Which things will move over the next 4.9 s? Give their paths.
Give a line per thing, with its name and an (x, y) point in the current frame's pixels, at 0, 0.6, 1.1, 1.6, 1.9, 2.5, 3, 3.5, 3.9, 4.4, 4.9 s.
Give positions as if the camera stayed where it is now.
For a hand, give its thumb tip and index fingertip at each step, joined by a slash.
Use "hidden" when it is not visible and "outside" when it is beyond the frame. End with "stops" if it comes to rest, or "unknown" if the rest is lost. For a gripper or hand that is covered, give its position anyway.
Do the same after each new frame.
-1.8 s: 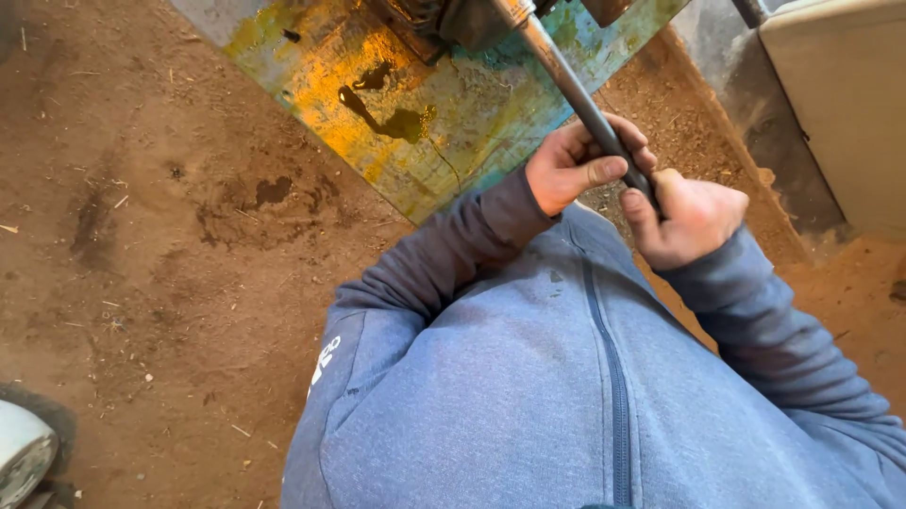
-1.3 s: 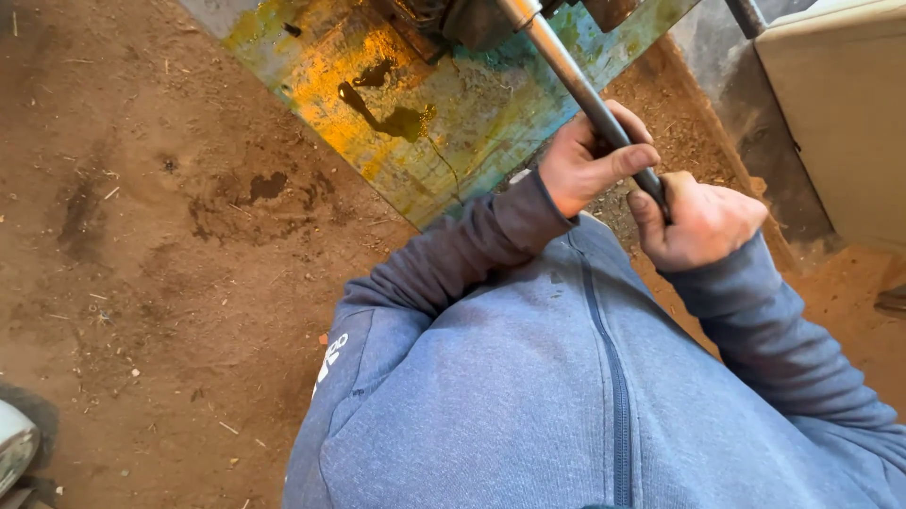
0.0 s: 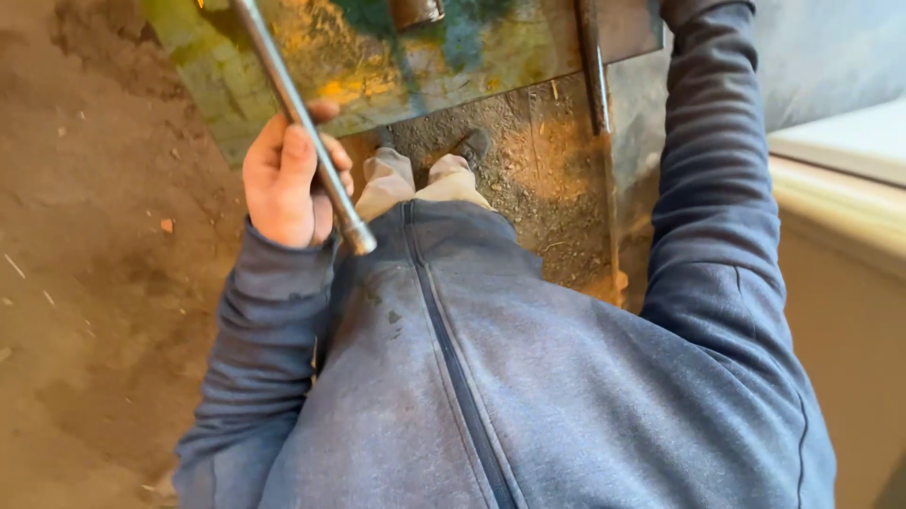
long steel socket extension bar: (294, 110) (276, 80) (236, 63) (227, 25) (246, 28) (254, 48) (282, 58) (257, 36) (251, 2) outside outside
ratchet wrench with black grip: hidden (666, 188) (405, 202) (357, 152) (349, 97) (348, 103) (322, 120) (253, 160) (375, 126) (416, 127) (294, 171)
left hand: (289, 129)/(321, 109) (274, 88)/(307, 71) (205, 30)/(248, 27) outside outside/(249, 13) (218, 4)/(255, 22) (257, 22)/(286, 38) (223, 9)/(269, 8) (249, 18)/outside (256, 24)/(289, 7) (261, 25)/(294, 19)
right hand: (650, 4)/(650, 0) (730, 124)/(703, 108) (463, 222)/(427, 183) (286, 206)/(313, 117) (274, 176)/(243, 67) (276, 168)/(223, 93) (249, 146)/(198, 81) (257, 175)/(299, 86) (265, 185)/(317, 141) (299, 173)/(355, 148) (278, 197)/(320, 158)

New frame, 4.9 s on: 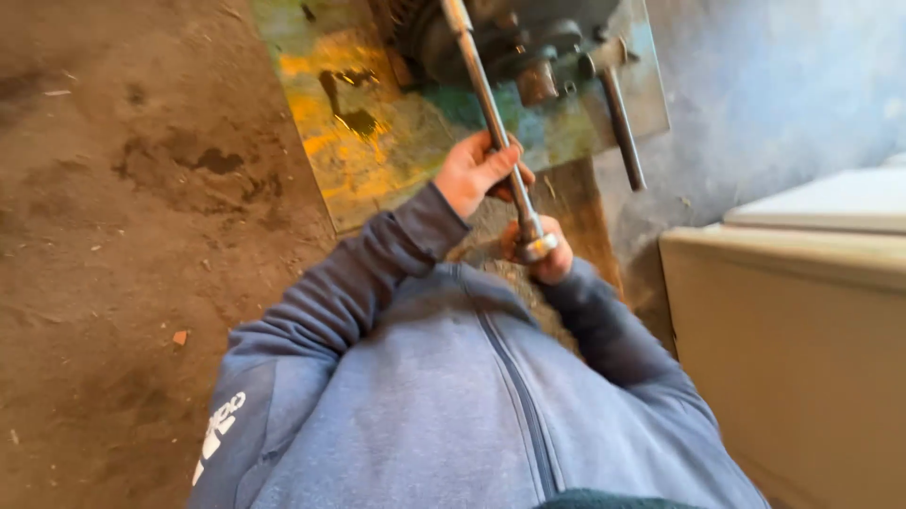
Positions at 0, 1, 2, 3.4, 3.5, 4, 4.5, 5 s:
long steel socket extension bar: (495, 130) (512, 119) (512, 118) (501, 140) (498, 144) (492, 127) (486, 134) (480, 121)
ratchet wrench with black grip: (527, 249) (544, 241) (658, 203) (643, 221) (617, 233) (641, 209) (510, 246) (506, 252)
short chrome socket: (456, 14) (472, 0) outside (471, 35) (467, 38) (464, 28) (461, 18) (458, 6)
left hand: (506, 148)/(513, 148) (511, 144)/(524, 138) (530, 158)/(541, 163) (516, 152)/(523, 155) (517, 153)/(522, 155) (508, 148)/(512, 143) (502, 135)/(505, 126) (500, 129)/(500, 123)
right hand: (530, 266)/(533, 242) (526, 244)/(532, 238) (523, 255)/(555, 221) (508, 285)/(537, 237) (519, 289)/(532, 239) (506, 255)/(510, 246) (523, 239)/(497, 248) (542, 244)/(497, 237)

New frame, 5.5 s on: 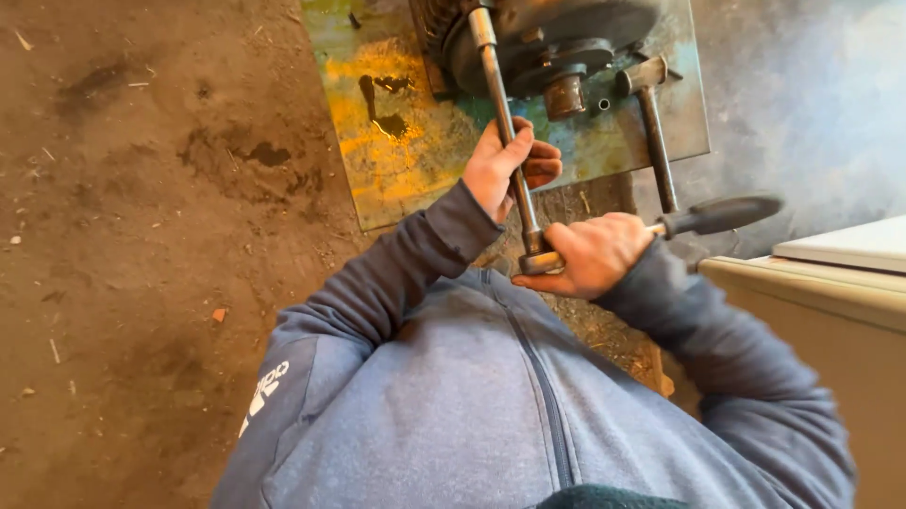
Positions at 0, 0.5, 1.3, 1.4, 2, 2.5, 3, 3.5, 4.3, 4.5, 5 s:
long steel socket extension bar: (508, 139) (478, 141) (443, 157) (455, 157) (453, 162) (433, 186) (442, 206) (431, 196) (399, 381) (408, 368) (387, 354)
ratchet wrench with black grip: (655, 229) (554, 249) (541, 244) (501, 253) (578, 248) (474, 279) (478, 292) (466, 284) (450, 422) (453, 413) (422, 408)
small sledge hammer with metal handle: (653, 124) (653, 124) (653, 124) (653, 124) (653, 124) (653, 124) (653, 124) (792, 129) (696, 329) (631, 251) (583, 252)
short chrome socket: (483, 27) (470, 35) hidden hidden hidden (415, 86) (448, 108) (432, 84) (377, 347) (389, 332) (369, 317)
left hand: (520, 135)/(522, 132) (486, 215)/(512, 202) (462, 213)/(478, 216) (473, 218)/(482, 212) (474, 221)/(477, 208) (453, 253)/(455, 242) (450, 269)/(454, 264) (447, 260)/(446, 254) (414, 371)/(420, 385) (419, 365)/(425, 377) (402, 362)/(403, 372)
right hand: (518, 287)/(557, 250) (490, 275)/(494, 244) (558, 242)/(569, 224) (498, 256)/(496, 237) (610, 219)/(624, 211) (474, 268)/(476, 256) (506, 292)/(512, 267) (691, 172)/(724, 157) (671, 291)/(694, 263) (640, 234)/(665, 216) (606, 254)/(625, 233)

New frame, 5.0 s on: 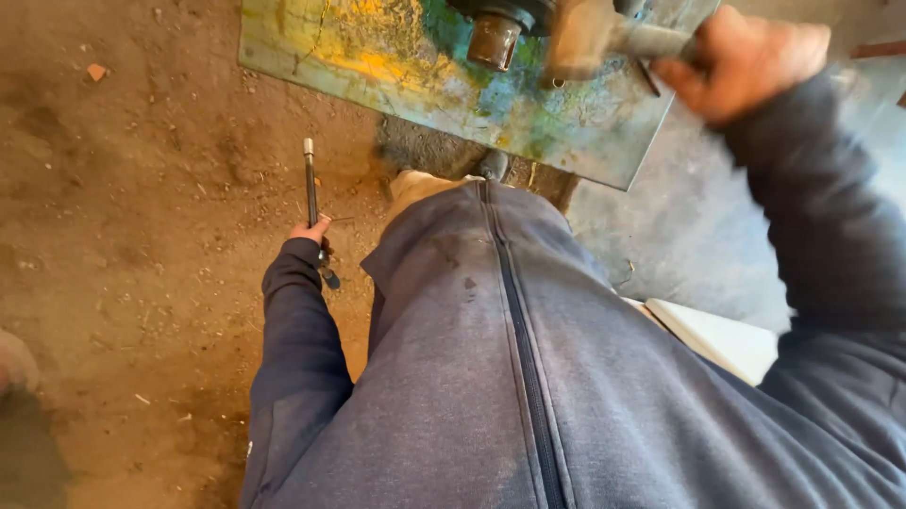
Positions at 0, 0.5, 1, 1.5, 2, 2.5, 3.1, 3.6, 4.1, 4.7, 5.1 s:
long steel socket extension bar: (311, 198) (314, 193) (319, 186) (327, 189) (328, 200) (324, 200) (319, 204) (325, 197) (318, 196) (324, 192) (269, 169)
ratchet wrench with black grip: (327, 271) (331, 263) (325, 258) (330, 266) (336, 276) (331, 271) (323, 271) (329, 265) (328, 265) (335, 263) (306, 247)
small sledge hammer with metal handle: (651, 42) outside outside (637, 14) (645, 16) (663, 15) (602, 140) (578, 159) (560, 144) (628, 40) (609, 122)
short chrome socket: (309, 147) (311, 144) (323, 137) (331, 144) (332, 155) (327, 150) (322, 152) (327, 147) (315, 146) (326, 142) (255, 95)
left hand: (326, 213)/(322, 226) (331, 208)/(327, 225) (337, 201)/(333, 221) (341, 193)/(336, 215) (342, 204)/(336, 221) (340, 214)/(330, 232) (334, 209)/(330, 226) (342, 212)/(337, 227) (338, 212)/(334, 226) (339, 202)/(336, 217) (291, 210)/(293, 221)
right hand: (646, 113)/(680, 96) (650, 83)/(710, 68) (644, 71)/(711, 65) (646, 52)/(725, 43) (646, 37)/(728, 29) (650, 49)/(729, 43) (611, 156)/(676, 128) (588, 168)/(664, 134) (573, 157)/(649, 117) (630, 70)/(710, 33) (600, 143)/(638, 132)

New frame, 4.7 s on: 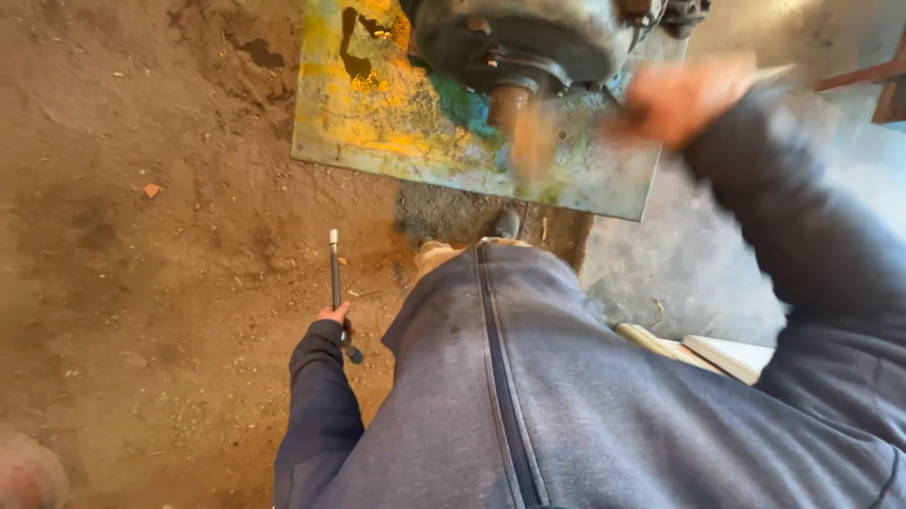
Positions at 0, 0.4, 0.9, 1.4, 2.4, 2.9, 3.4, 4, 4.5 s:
long steel socket extension bar: (335, 283) (287, 268) (379, 196) (416, 83) (445, 47) (442, 45) (437, 47) (444, 63) (447, 71)
ratchet wrench with black grip: (351, 349) (326, 336) (435, 293) (415, 184) (488, 175) (505, 164) (541, 182) (462, 214) (430, 231)
small sledge hammer with metal handle: (602, 124) (594, 184) (564, 194) (526, 77) stops
short chrome socket: (334, 238) (273, 206) hidden hidden hidden hidden hidden hidden outside
left hand: (350, 290)/(348, 305) (310, 303)/(311, 313) (399, 261)/(399, 259) (424, 144)/(429, 156) (445, 58)/(460, 97) (440, 65)/(452, 101) (431, 67)/(448, 100) (448, 88)/(448, 113) (457, 89)/(455, 112)
right hand: (601, 144)/(655, 111) (586, 202)/(614, 189) (547, 207)/(571, 205) (526, 202)/(549, 174) (434, 162)/(478, 166) (444, 162)/(485, 163) (573, 176)/(599, 174) (472, 218)/(493, 203) (425, 218)/(430, 207)

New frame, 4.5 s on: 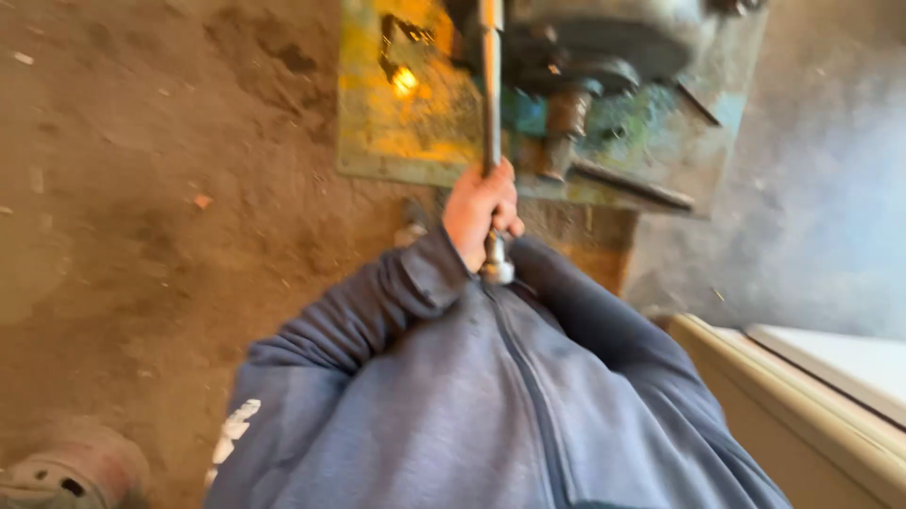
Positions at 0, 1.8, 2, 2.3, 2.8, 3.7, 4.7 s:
long steel socket extension bar: (491, 139) (473, 124) (476, 122) (497, 104) (505, 133) (476, 128) (505, 273)
ratchet wrench with black grip: (498, 266) (472, 252) (533, 246) (641, 274) (513, 288) (541, 257) (606, 311)
short chrome socket: (490, 13) hidden hidden outside outside (476, 9) hidden
left hand: (503, 159)/(505, 178) (488, 136)/(487, 128) (491, 142)/(494, 132) (517, 141)/(521, 126) (517, 165)/(522, 155) (494, 155)/(501, 141) (453, 267)/(457, 236)
right hand: (492, 254)/(496, 238) (496, 188)/(500, 193) (567, 230)/(573, 215) (696, 275)/(701, 256) (535, 248)/(534, 219) (559, 244)/(572, 234) (595, 340)/(567, 279)

